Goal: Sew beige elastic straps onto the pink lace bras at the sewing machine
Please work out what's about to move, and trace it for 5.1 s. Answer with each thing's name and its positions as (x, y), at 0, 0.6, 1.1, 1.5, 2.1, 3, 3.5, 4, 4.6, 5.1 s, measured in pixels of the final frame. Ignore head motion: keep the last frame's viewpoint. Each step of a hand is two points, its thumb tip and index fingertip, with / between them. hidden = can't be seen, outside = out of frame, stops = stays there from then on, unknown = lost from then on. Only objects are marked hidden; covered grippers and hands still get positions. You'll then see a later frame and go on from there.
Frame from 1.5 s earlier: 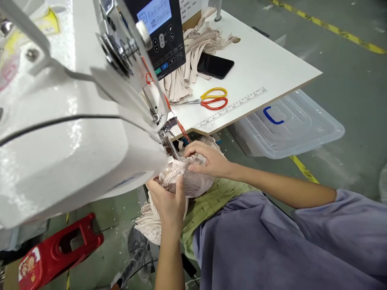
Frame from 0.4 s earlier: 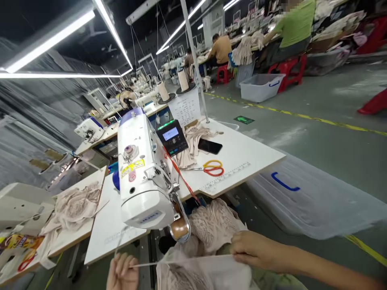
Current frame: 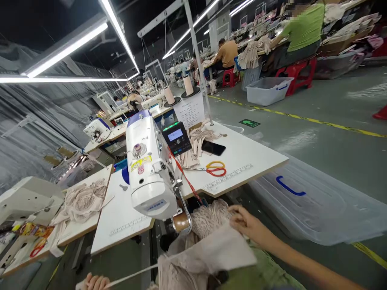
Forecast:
pale pink lace bra with straps: (197, 259) (201, 246) (200, 254) (192, 250) (190, 244) (193, 243) (192, 243) (191, 241) (198, 239) (192, 237)
right hand: (228, 220)/(228, 219) (204, 255)/(205, 255) (207, 246)/(210, 246) (208, 264)/(205, 255) (207, 248)/(205, 246) (207, 249)/(207, 251) (202, 245)/(206, 250) (209, 241)/(207, 238) (210, 244)/(210, 247) (204, 239)/(205, 242)

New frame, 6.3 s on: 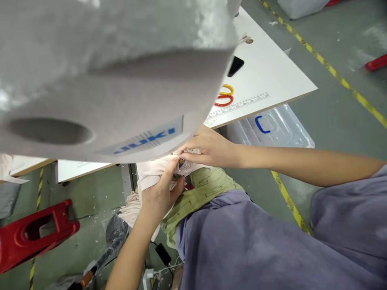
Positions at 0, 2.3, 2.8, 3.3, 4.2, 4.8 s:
pale pink lace bra with straps: (169, 168) (177, 164) (173, 166) (214, 183) (188, 175) (194, 172)
left hand: (179, 178)/(175, 158) (180, 171)/(170, 154) (193, 179)/(163, 160) (210, 196)/(213, 187) (187, 175)/(191, 188) (186, 173)/(186, 183)

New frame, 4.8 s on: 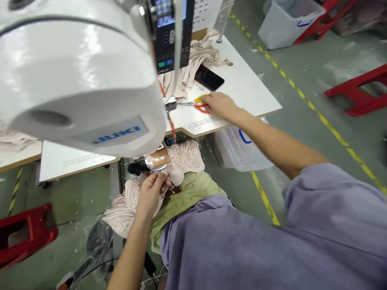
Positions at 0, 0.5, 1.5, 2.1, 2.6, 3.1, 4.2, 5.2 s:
pale pink lace bra with straps: (174, 172) (166, 180) (164, 184) (162, 182) (175, 174) (174, 183) (155, 167) (160, 164)
red and yellow handled scissors: (200, 104) (202, 185) (191, 190) (203, 157) (195, 103) stops
left hand: (166, 173)/(167, 183) (161, 176)/(166, 184) (157, 182)/(159, 191) (153, 180)/(155, 190) (158, 186)/(161, 188) (200, 238)/(160, 178) (167, 178)/(156, 160) (169, 178)/(155, 158)
right hand: (204, 106)/(202, 102) (205, 193)/(199, 182) (192, 200)/(185, 186) (199, 160)/(196, 153) (183, 165)/(183, 165) (176, 168)/(176, 172) (153, 136)/(153, 138) (169, 141)/(170, 143)

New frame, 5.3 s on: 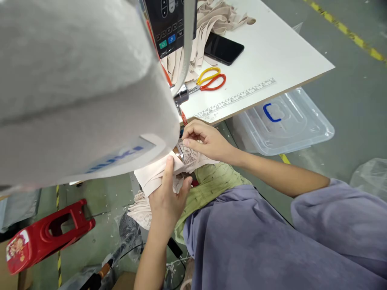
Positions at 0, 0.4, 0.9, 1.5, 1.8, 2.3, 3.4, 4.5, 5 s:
pale pink lace bra with straps: (175, 164) (173, 166) (188, 178) (198, 170) (200, 162) (207, 152) (271, 223) (223, 195) (208, 176)
left hand: (187, 178)/(169, 158) (191, 180)/(158, 160) (233, 219)/(206, 183) (153, 181)/(151, 183) (144, 185)/(146, 187) (145, 175)/(144, 175) (210, 173)/(207, 182) (217, 186)/(220, 198) (191, 172)/(197, 161)
right hand: (183, 142)/(185, 142) (185, 156)/(188, 150) (201, 168)/(203, 169) (260, 145)/(257, 144) (274, 126)/(277, 126) (274, 121)/(281, 126) (267, 241)/(280, 224) (219, 183)/(212, 170) (192, 136)/(192, 143)

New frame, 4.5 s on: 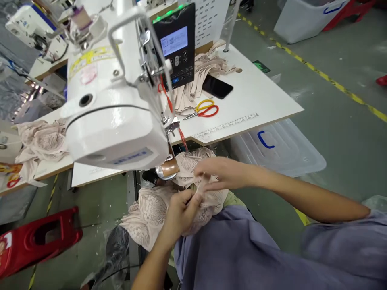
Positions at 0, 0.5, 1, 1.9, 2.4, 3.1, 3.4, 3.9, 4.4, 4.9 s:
pale pink lace bra with straps: (204, 201) (193, 184) (181, 182) (179, 186) (179, 184) (183, 180) (184, 182) (190, 180) (188, 181) (181, 180)
left hand: (200, 193)/(203, 205) (181, 180)/(186, 172) (166, 179)/(166, 168) (166, 174)/(171, 168) (166, 172)/(171, 169) (166, 175)/(170, 169) (164, 178)/(168, 173) (172, 179)/(176, 174) (167, 178)/(166, 169) (163, 174)/(163, 167)
right hand: (202, 191)/(198, 181) (184, 152)/(184, 157) (167, 150)/(168, 149) (163, 151)/(166, 150) (164, 150)/(166, 150) (165, 149)/(165, 148) (164, 150)/(165, 147) (167, 147)/(168, 147) (168, 147)/(170, 148) (166, 147)/(166, 146)

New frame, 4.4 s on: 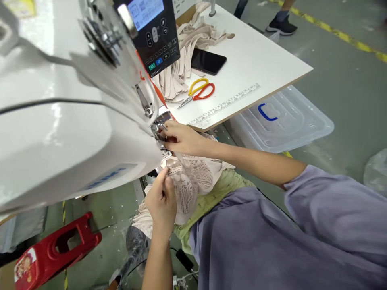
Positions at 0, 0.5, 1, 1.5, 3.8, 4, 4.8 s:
pale pink lace bra with straps: (192, 179) (184, 179) (187, 177) (186, 178) (179, 209) (178, 206) (207, 219)
left hand: (168, 180)/(165, 169) (162, 175)/(161, 167) (161, 176)/(162, 168) (158, 177)/(158, 170) (150, 202)/(152, 199) (150, 203)/(155, 195) (196, 210)/(197, 213)

